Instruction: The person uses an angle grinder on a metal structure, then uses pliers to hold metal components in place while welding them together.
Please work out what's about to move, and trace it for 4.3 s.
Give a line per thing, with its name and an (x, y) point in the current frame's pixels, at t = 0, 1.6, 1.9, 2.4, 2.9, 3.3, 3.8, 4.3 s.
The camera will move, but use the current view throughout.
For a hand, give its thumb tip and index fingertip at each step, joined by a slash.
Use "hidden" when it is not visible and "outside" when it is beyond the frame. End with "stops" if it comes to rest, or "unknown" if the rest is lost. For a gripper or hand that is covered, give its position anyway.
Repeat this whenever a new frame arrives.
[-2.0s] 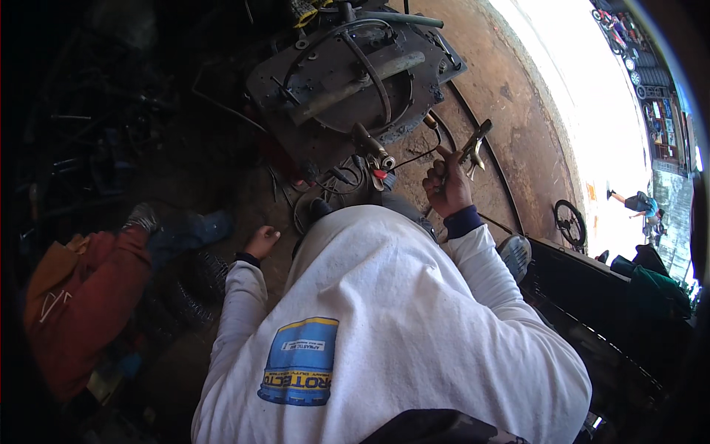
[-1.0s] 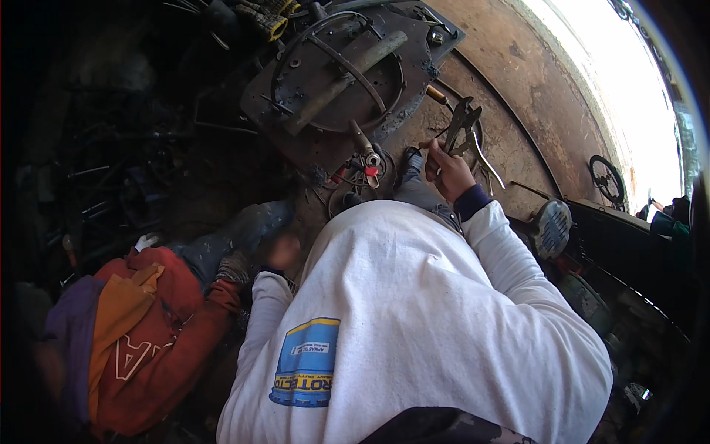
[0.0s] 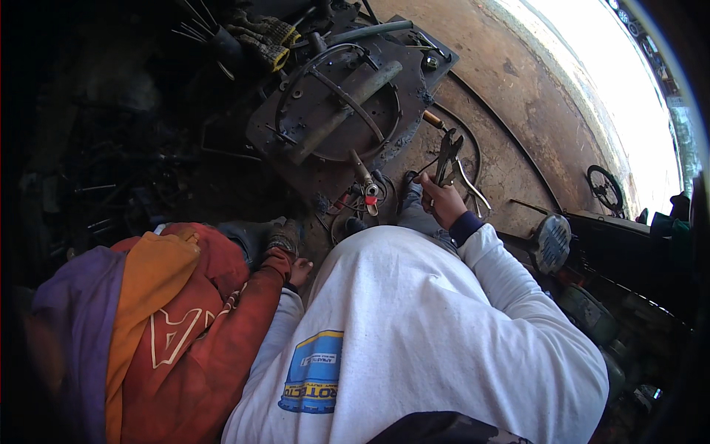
silver locking pliers: (451, 160) (465, 107) (435, 80) (428, 79) (440, 75) (456, 37) outside (304, 97)
short dark metal rod: (426, 168) (440, 118) (422, 103) (422, 100) (434, 100) (443, 52) (378, 44) hidden
left hand: (313, 262)/(308, 258) (327, 284)/(324, 282) (363, 287)/(359, 285) (378, 280)/(371, 281) (366, 272)/(360, 275) (310, 266)/(303, 265) (317, 122)/(298, 87) (273, 69)/(244, 25)
right hand: (423, 175)/(415, 184) (455, 120)/(456, 123) (432, 94)/(435, 98) (425, 85)/(428, 89) (439, 87)/(442, 90) (454, 53)/(453, 54) (414, 22)/(398, 12) (249, 55)/(235, 68)

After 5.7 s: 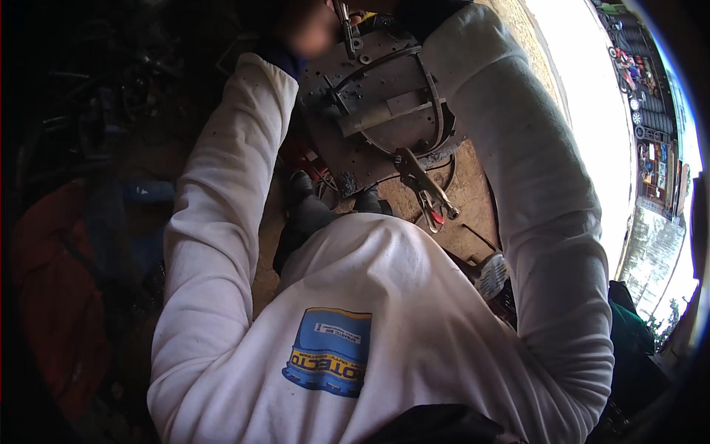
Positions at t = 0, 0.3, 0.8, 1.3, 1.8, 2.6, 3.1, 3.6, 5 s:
silver locking pliers: (347, 28) (332, 2) (313, 95) (331, 100) (348, 31) (370, 32) (366, 42) (369, 52) (365, 54)
short dark metal rod: hidden hidden (329, 14) (337, 17) hidden hidden hidden (368, 74) hidden
left hand: outside (335, 17)/(336, 1) (322, 36)/(317, 17) (335, 32)/(332, 19) outside (359, 72)/(368, 81) (358, 76)/(363, 81) (361, 74)/(365, 78) (356, 73)/(363, 72)
right hand: outside (342, 27)/outside outside (356, 20)/outside outside outside outside (321, 3)/outside (314, 1)/outside

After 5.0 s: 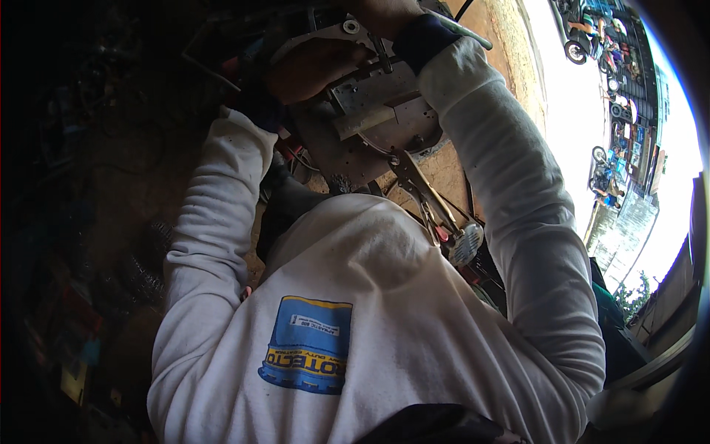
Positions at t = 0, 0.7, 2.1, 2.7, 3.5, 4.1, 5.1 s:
silver locking pliers: (379, 49) (381, 51) outside (370, 3) (381, 1) (383, 5) (386, 36)
left hand: (363, 65)/(368, 62) (328, 64)/(337, 52) (385, 28)/outside (389, 33)/(373, 23) (400, 32)/(382, 32) (396, 29)/(391, 30) (341, 63)/(340, 43)

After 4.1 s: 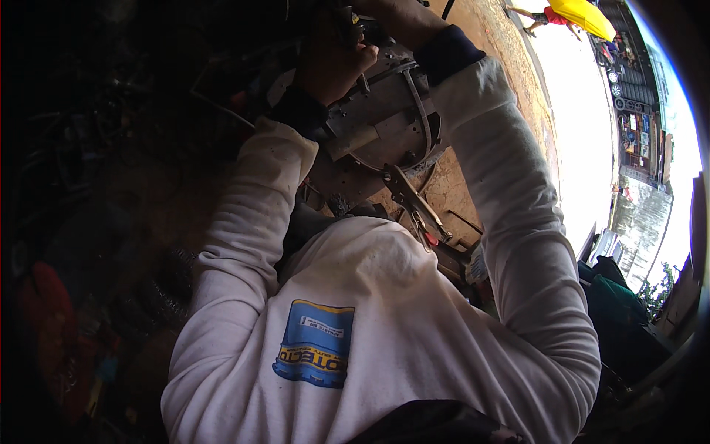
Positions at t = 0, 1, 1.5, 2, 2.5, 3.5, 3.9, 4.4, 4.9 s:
silver locking pliers: (353, 33) (353, 62) (343, 73) (339, 71) (344, 67) (359, 73) (361, 75) (355, 84) hidden
short dark metal rod: hidden hidden (325, 100) (327, 102) (331, 85) hidden hidden hidden hidden
left hand: (368, 54)/(365, 55) (324, 92)/(321, 74) (323, 106)/(323, 96) (323, 106)/(322, 97) (343, 91)/(341, 85) (345, 90)/(340, 84) (342, 93)/(339, 86) (328, 91)/(327, 86) (307, 106)/(306, 98)
right hand: outside (306, 17)/outside (277, 41)/outside (283, 39)/outside (295, 30)/outside (300, 3)/outside (309, 15)/(303, 12) (294, 9)/(298, 9) (293, 18)/(290, 12)

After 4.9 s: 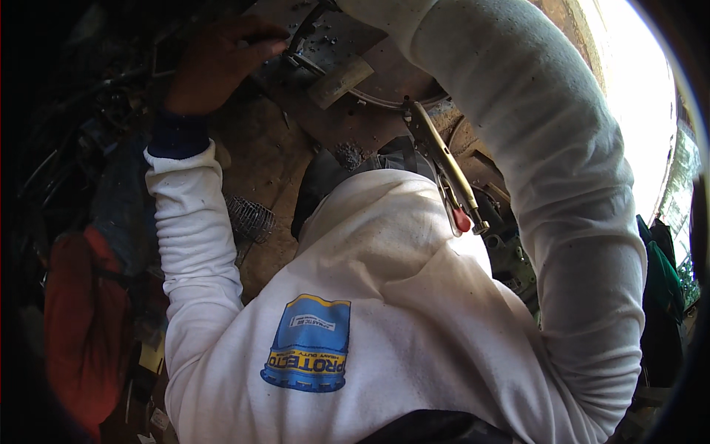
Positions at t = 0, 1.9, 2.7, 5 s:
silver locking pliers: hidden (544, 123) (505, 112) (499, 106)
short dark metal rod: hidden (294, 26) (268, 42) (242, 81)
left hand: (279, 46)/(280, 35) (282, 28)/(273, 19) (254, 46)/(247, 35) (227, 81)/(226, 66)
right hand: outside (581, 121)/(574, 105) (513, 103)/(514, 90) (525, 112)/(524, 97)

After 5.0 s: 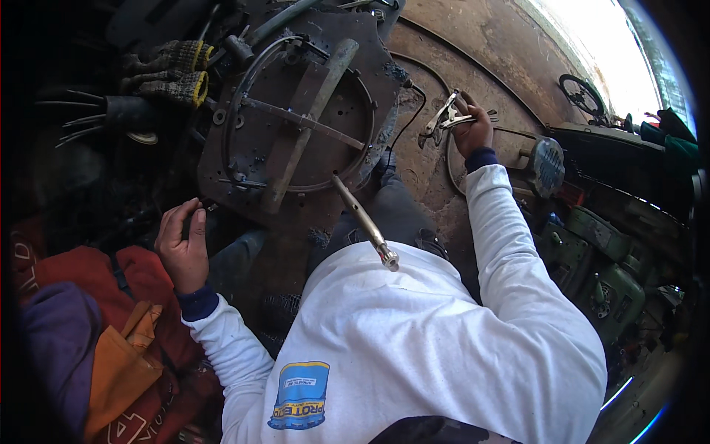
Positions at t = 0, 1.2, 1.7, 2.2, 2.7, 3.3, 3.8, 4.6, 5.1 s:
silver locking pliers: (446, 118) (344, 26) hidden hidden hidden hidden hidden hidden hidden
black welding electrode holder with cable: hidden hidden hidden hidden hidden (598, 143) (513, 270) (423, 279) (348, 288)
left hand: (199, 211)/(194, 201) (331, 332)/(326, 331) (361, 298)/(360, 298) (375, 293)/(372, 292) (366, 277)/(362, 276) (280, 274)/(284, 274) (256, 275)/(254, 274) (226, 253)/(227, 251) (189, 179)/(202, 161)
right hand: (470, 107)/(462, 94) (347, 14)/(354, 22) outside unknown

